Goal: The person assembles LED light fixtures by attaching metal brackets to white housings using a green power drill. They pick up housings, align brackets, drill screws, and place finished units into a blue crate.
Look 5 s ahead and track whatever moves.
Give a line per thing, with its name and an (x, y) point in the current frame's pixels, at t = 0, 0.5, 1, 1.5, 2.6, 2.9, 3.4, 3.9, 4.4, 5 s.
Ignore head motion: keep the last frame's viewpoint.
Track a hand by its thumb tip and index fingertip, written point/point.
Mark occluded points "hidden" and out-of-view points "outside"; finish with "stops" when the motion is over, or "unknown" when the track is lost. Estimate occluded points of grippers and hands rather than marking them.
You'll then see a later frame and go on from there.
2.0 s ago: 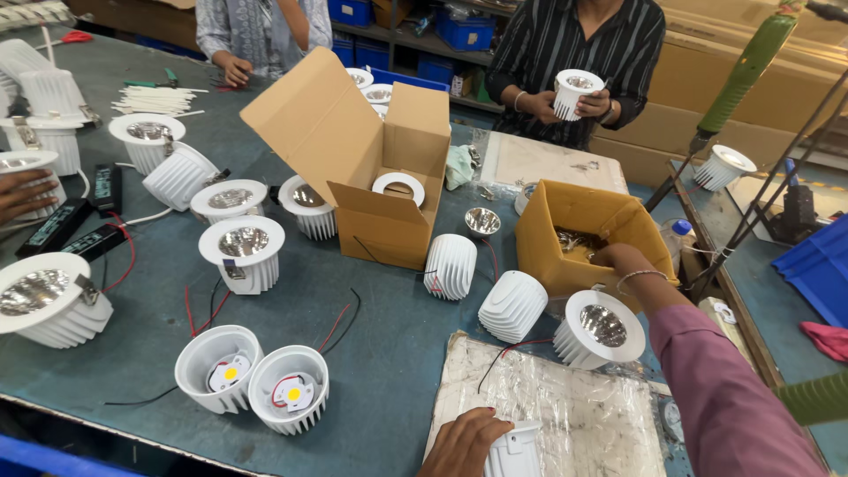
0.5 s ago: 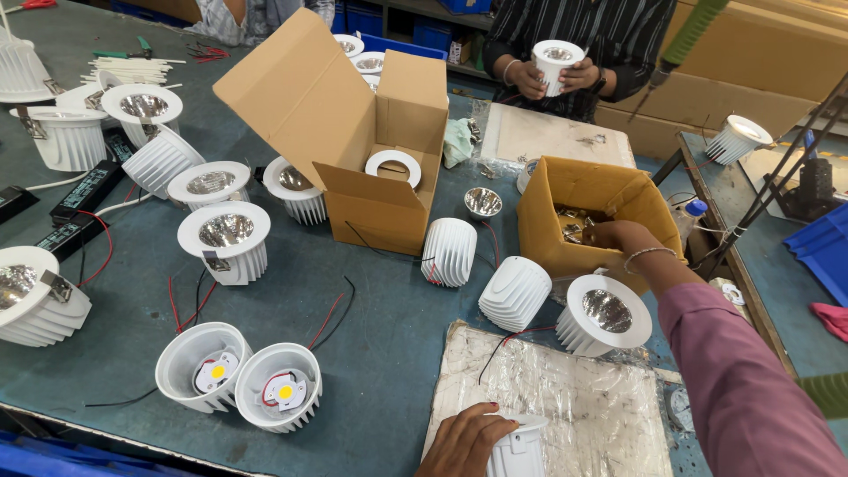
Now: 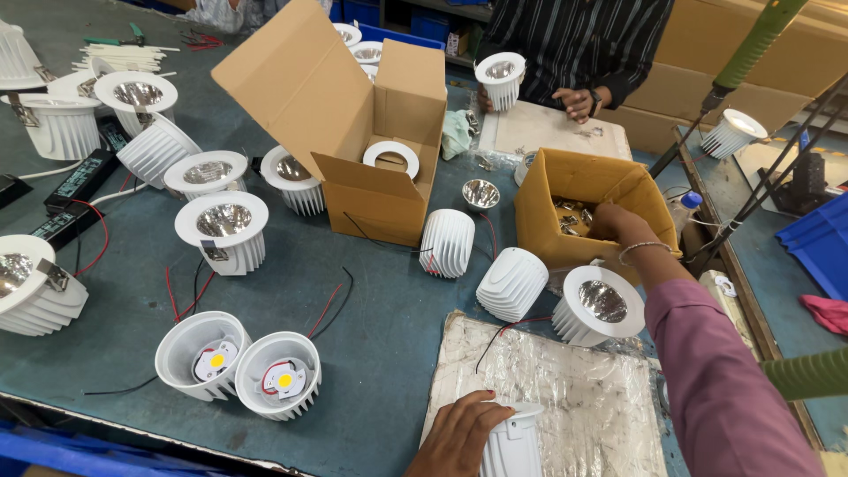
white finned LED light housing: (511, 443) (515, 451) (520, 462) (520, 469) (516, 474) (514, 470) (514, 470) (508, 471) stops
metal spring bracket: hidden hidden (533, 326) (532, 354) (557, 458) (560, 455) (557, 471) (531, 444) (520, 437) (516, 436)
left hand: (515, 458)/(504, 408) (494, 455)/(508, 405) outside/(514, 409) outside/(511, 419) outside/(509, 421) outside/(509, 421) outside/(508, 420) outside/(509, 420) outside/(506, 421) outside/(507, 427)
right hand: (585, 241)/(593, 231) (589, 220)/(593, 218) (522, 341)/(515, 333) (521, 363)/(539, 354) outside/(583, 451) outside/(573, 469) outside/(566, 457) (526, 469)/(544, 442) (511, 455)/(533, 437) (507, 455)/(528, 444)

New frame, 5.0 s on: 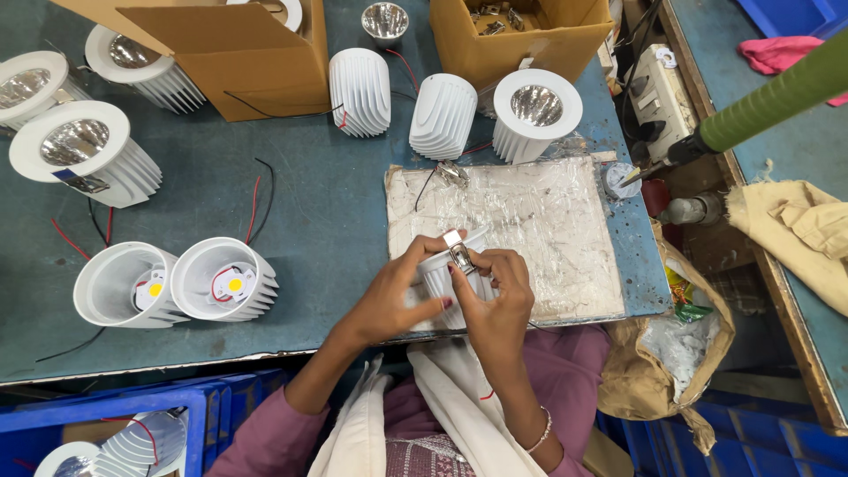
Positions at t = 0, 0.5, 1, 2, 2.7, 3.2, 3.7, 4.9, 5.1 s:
green electric screwdriver: (774, 95) (774, 95) (774, 95) (774, 95) (774, 95) (774, 95) (774, 93) (642, 346) (630, 331)
left hand: (450, 304)/(449, 247) (455, 245)/(454, 262) stops
right hand: (454, 270)/(471, 255) (451, 273)/(469, 258) (529, 228)/(532, 219) (470, 267)/(467, 253) (467, 265)/(470, 252) (470, 277)/(466, 258) outside/(847, 54) (825, 408)/(681, 235) (801, 392)/(666, 226)

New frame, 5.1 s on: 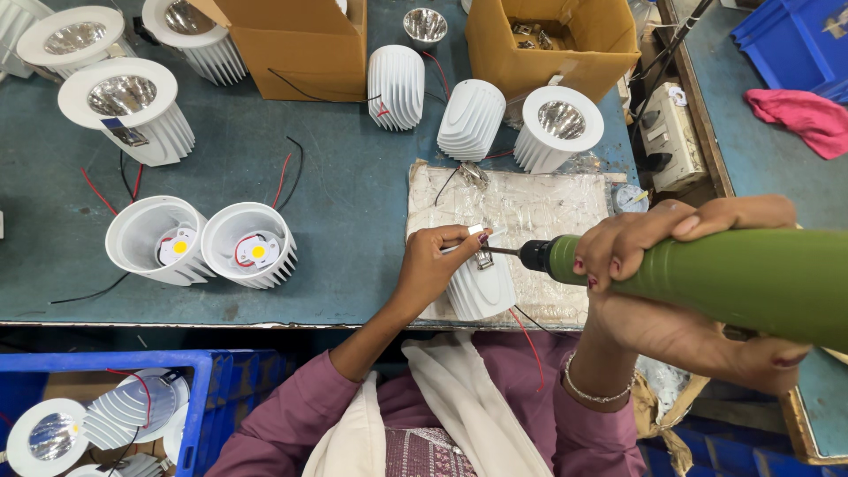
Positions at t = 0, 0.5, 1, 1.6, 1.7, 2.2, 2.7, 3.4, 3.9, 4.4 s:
white finned LED light housing: (480, 278) (479, 279) (480, 278) (482, 280) (482, 279) (486, 280) (530, 298) (525, 295) (489, 278) (488, 276)
green electric screwdriver: (716, 272) (721, 259) (779, 245) (829, 213) (832, 213) outside stops
metal spring bracket: (481, 249) (482, 249) (482, 247) (482, 248) (482, 248) (487, 250) (584, 274) hidden hidden hidden
metal spring bracket: (472, 176) (472, 176) (472, 176) (472, 176) (472, 176) (472, 176) (472, 176) (472, 176) (472, 176) (491, 179)
left hand: (482, 238)/(485, 239) (481, 238)/(484, 241) (483, 237)/(481, 249) (481, 240)/(488, 232) (482, 241)/(488, 232) (479, 246)/(485, 243) (495, 357)/(511, 252) (528, 355)/(539, 264) (491, 320)/(484, 237) (490, 314)/(481, 235)
right hand: (818, 378)/(699, 228) (773, 329)/(660, 208) (787, 300)/(652, 191) outside/(776, 171) (847, 218)/(811, 164) (455, 305)/(535, 248) (550, 311)/(557, 239) (497, 307)/(492, 288) (529, 217)/(522, 207) (499, 182)/(499, 179)

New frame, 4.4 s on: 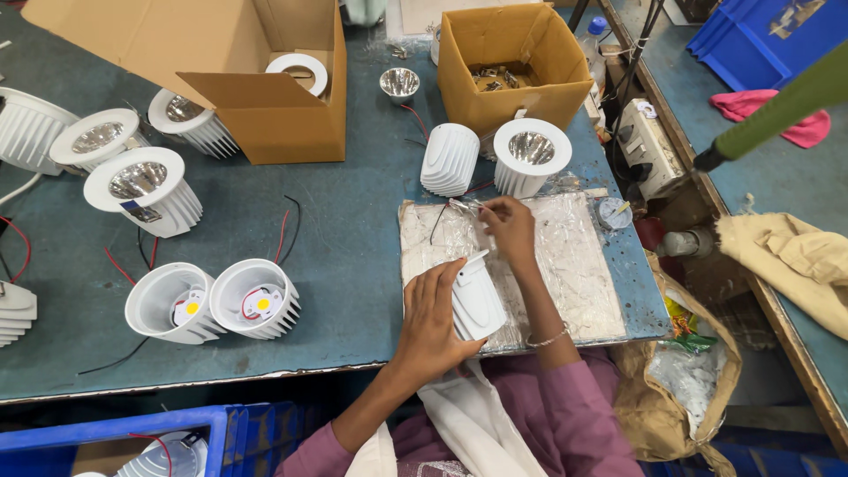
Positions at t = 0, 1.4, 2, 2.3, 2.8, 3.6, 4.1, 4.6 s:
white finned LED light housing: (474, 298) (449, 301) (456, 304) (464, 300) (467, 302) (462, 306) stops
metal spring bracket: (474, 208) (460, 267) (459, 271) (460, 275) (461, 277) (460, 274) stops
left hand: (482, 335)/(461, 260) (450, 293)/(456, 264) (454, 270)/(458, 268) stops
right hand: (483, 210)/(483, 207) (464, 293)/(470, 280) (461, 295)/(465, 283) (507, 267)/(504, 262) (531, 234)/(536, 234) (473, 288)/(473, 271) (466, 283)/(464, 271) (469, 287)/(465, 274)

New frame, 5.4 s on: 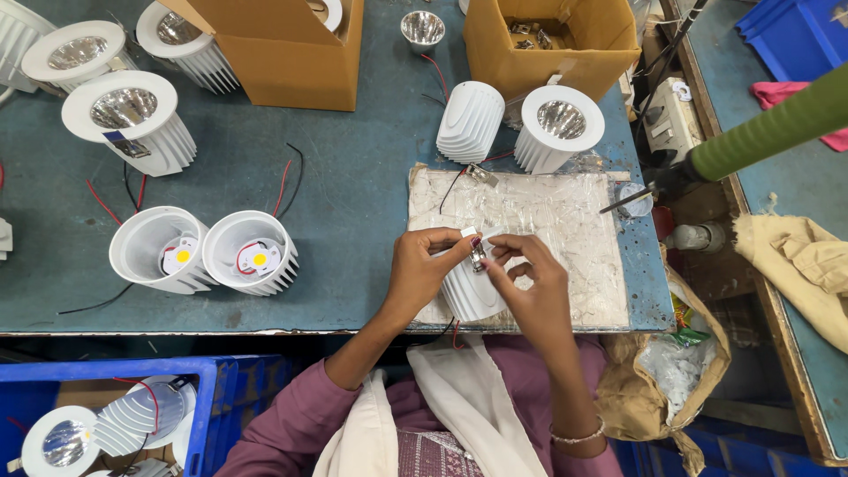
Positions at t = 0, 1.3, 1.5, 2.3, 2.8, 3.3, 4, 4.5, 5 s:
metal spring bracket: (476, 252) (542, 245) (492, 257) (485, 244) (480, 246) (475, 247) stops
left hand: (471, 241)/(473, 242) (464, 235)/(475, 235) (462, 233)/(474, 236) (492, 328)/(474, 230) (487, 316)/(472, 232) (465, 258)/(475, 250) (471, 246)/(472, 252) stops
right hand: (486, 264)/(493, 241) (542, 257)/(544, 243) (487, 272)/(500, 255) (480, 264)/(492, 248) (475, 264)/(491, 243) (475, 264)/(487, 246) (474, 262)/(485, 245) (485, 261)/(491, 245) (529, 233)/(530, 225)

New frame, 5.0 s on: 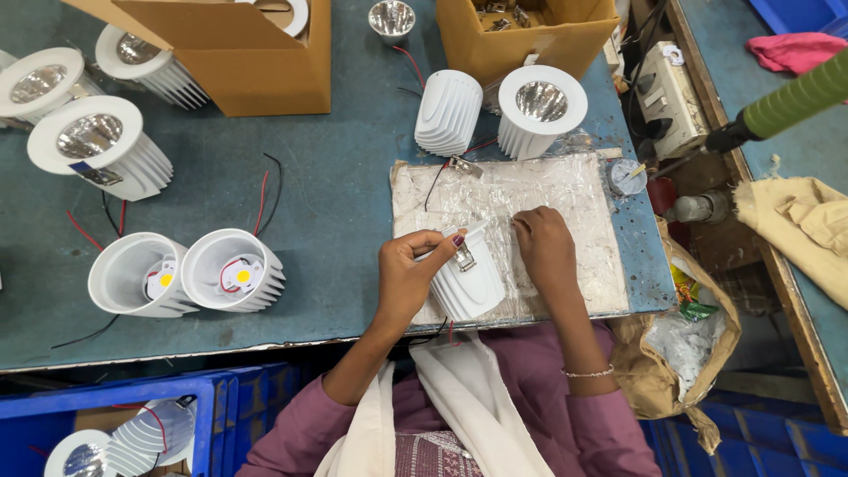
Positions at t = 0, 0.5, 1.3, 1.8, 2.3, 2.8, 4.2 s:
green electric screwdriver: (795, 95) (795, 95) (795, 95) (795, 95) (754, 139) (670, 285) (560, 259)
right hand: (517, 225)/(518, 218) (494, 263)/(494, 248) (465, 264)/(462, 252) (578, 225)/(595, 201) (799, 126)/(751, 130) (847, 378)/(685, 234) (550, 193)/(672, 188)

